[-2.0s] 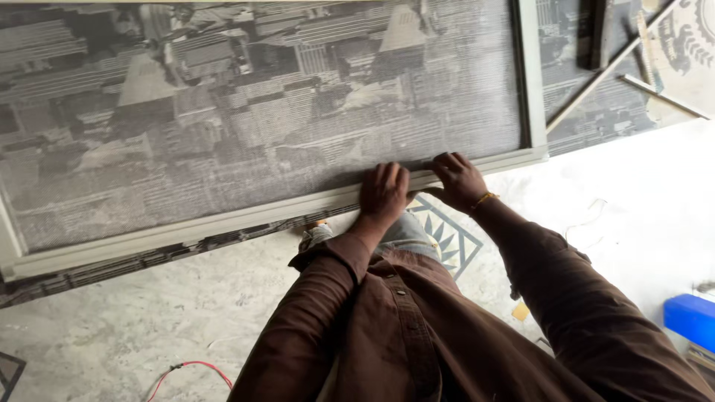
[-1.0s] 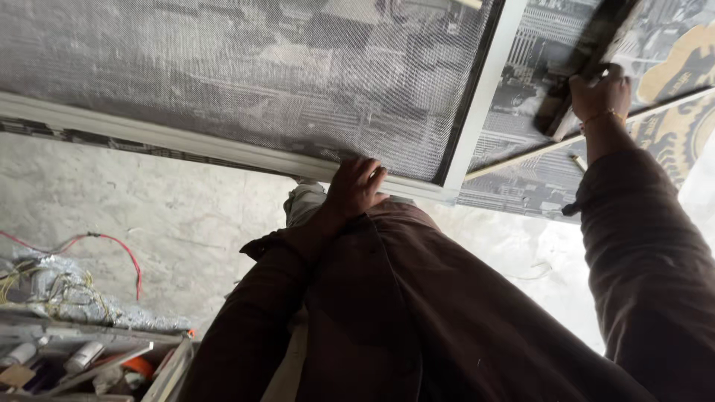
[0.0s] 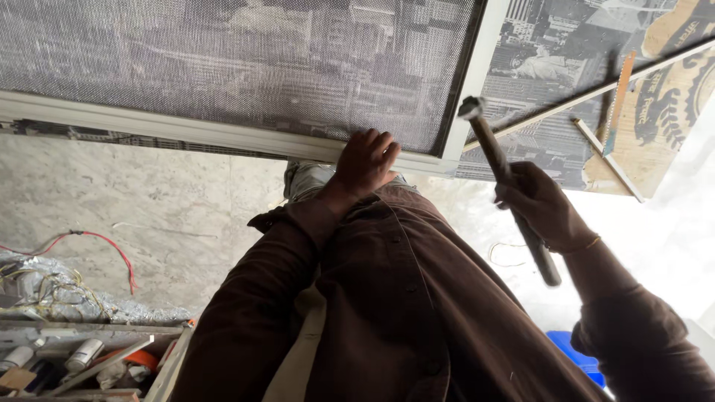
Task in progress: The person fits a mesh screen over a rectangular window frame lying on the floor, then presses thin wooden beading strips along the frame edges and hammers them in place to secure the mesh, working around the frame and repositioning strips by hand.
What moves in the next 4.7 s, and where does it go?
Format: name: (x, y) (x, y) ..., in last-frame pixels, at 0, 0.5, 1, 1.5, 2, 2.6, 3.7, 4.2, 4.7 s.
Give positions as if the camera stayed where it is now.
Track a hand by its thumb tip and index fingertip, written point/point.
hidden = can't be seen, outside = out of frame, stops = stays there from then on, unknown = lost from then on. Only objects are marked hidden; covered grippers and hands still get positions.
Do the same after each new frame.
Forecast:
hammer with wooden handle: (509, 190) (458, 191) (459, 201) (473, 197) (477, 197) (482, 188) (404, 145) (413, 147) (378, 134)
left hand: (395, 177)/(396, 149) (394, 170)/(391, 138) (398, 173)/(394, 145) (400, 171)/(397, 144) (414, 176)/(412, 154) (422, 179)/(417, 153) (370, 166)/(347, 131) (371, 169)/(348, 136) (331, 162)/(302, 129)
right hand: (503, 190)/(498, 176) (435, 192)/(446, 149) (439, 200)/(438, 154) (461, 195)/(476, 149) (467, 211)/(477, 202) (470, 190)/(478, 185) (409, 161)/(418, 154) (411, 152)/(419, 144) (382, 149)/(393, 147)

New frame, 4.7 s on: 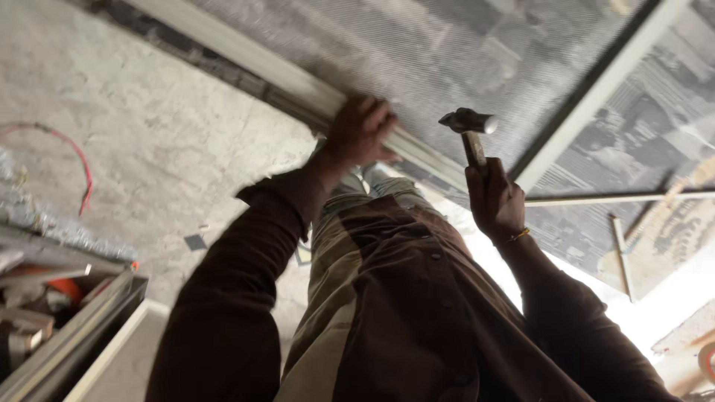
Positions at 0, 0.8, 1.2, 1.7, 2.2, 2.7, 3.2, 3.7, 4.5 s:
hammer with wooden handle: (475, 153) (393, 107) (384, 107) (372, 82) (233, 7) (251, 16) outside outside outside
left hand: (399, 161)/(388, 118) (331, 125)/(318, 77) (331, 128)/(321, 75) (313, 107)/(299, 56) (195, 40)/outside (190, 41)/outside (203, 45)/outside outside outside
right hand: (470, 168)/(479, 170) (385, 117)/(391, 104) (382, 123)/(390, 114) (371, 100)/(381, 100) (234, 25)/(246, 17) (256, 38)/(271, 32) outside outside outside

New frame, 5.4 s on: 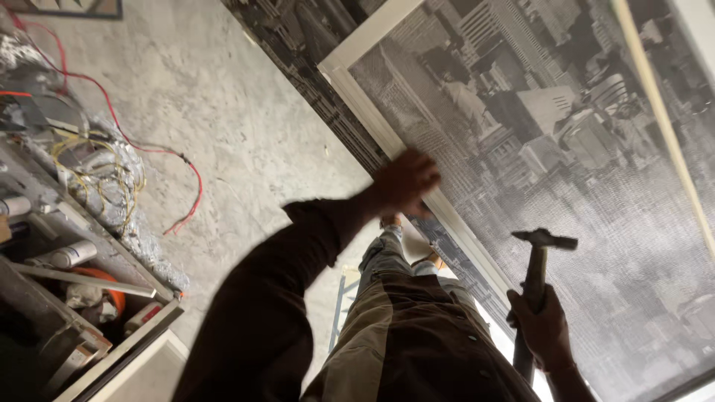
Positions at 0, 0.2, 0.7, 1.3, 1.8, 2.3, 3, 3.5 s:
white window frame with mesh screen: (575, 173) (575, 173) (575, 173) (575, 173) (575, 173) (575, 173) (582, 171) (565, 223)
hammer with wooden handle: (534, 293) (546, 317) outside outside outside outside stops
long thin beading strip: (664, 123) (664, 123) (664, 123) (664, 123) (670, 158) outside outside outside
left hand: (428, 217)/(436, 178) (473, 270)/(478, 234) (487, 283)/(492, 257) (542, 379)/(537, 349) (496, 393)/(469, 370) (513, 378)/(500, 353) (579, 387)/(598, 383) outside
right hand: (510, 294)/(519, 290) (523, 319)/(531, 313) outside outside outside outside outside outside

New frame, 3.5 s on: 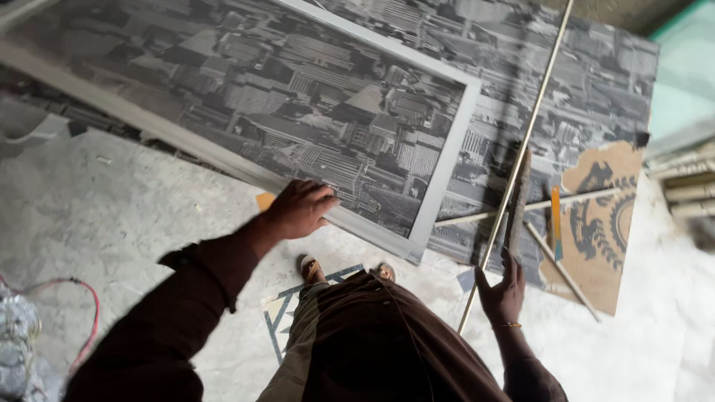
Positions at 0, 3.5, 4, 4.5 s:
white window frame with mesh screen: (246, 95) hidden outside (271, 81)
left hand: (328, 221)/(338, 199) (124, 14)/(148, 22) (97, 36)/(128, 39) (162, 114)/(177, 139)

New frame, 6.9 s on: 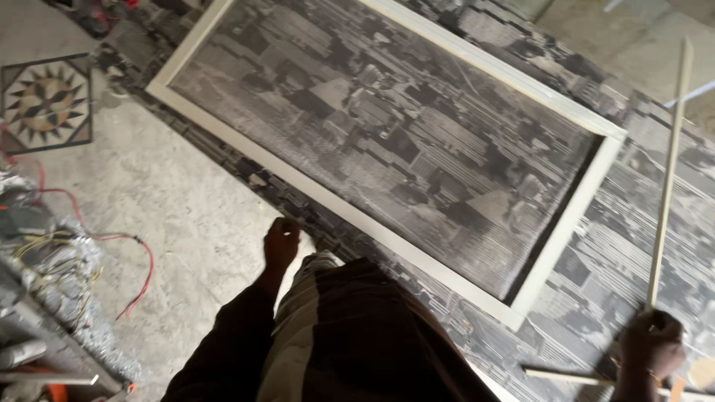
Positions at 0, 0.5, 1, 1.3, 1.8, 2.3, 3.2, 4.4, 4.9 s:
long thin beading strip: (670, 179) (367, 218) (288, 152) (238, 111) (271, 62) (259, 33) (262, 55) (317, 170) (321, 193)
left hand: (300, 220)/(295, 223) (238, 152)/(241, 145) (218, 115)/(231, 118) (190, 100)/(198, 100) (174, 78)/(167, 82) (173, 77)/(171, 88) (174, 73)/(173, 88) (158, 127)/(163, 103) (154, 128)/(157, 108)
right hand: (645, 313)/(644, 312) (517, 294)/(511, 288) (346, 179)/(343, 177) (250, 114)/(247, 113) (220, 91)/(218, 93) (213, 77)/(205, 80) (219, 95)/(212, 96) (373, 207)/(390, 202) (367, 229)/(389, 233)

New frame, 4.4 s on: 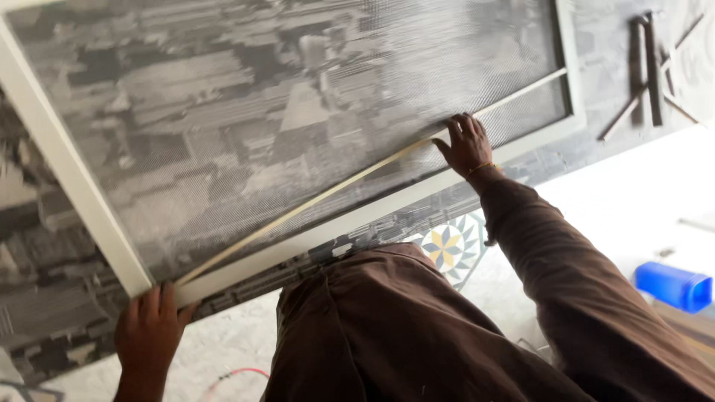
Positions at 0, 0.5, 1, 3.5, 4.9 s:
hammer with wooden handle: (652, 69) (652, 69) (652, 69) hidden (246, 284)
long thin beading strip: (374, 168) (378, 179) (379, 169) (394, 164) (394, 164)
left hand: (195, 306)/(167, 286) (179, 310)/(152, 296) (186, 298)/(160, 275) (284, 297)/(250, 292) (220, 293)/(183, 277)
right hand: (432, 141)/(442, 123) (444, 161)/(460, 145) (490, 131)/(498, 116) (550, 48)/(552, 17) (227, 316)/(211, 267)

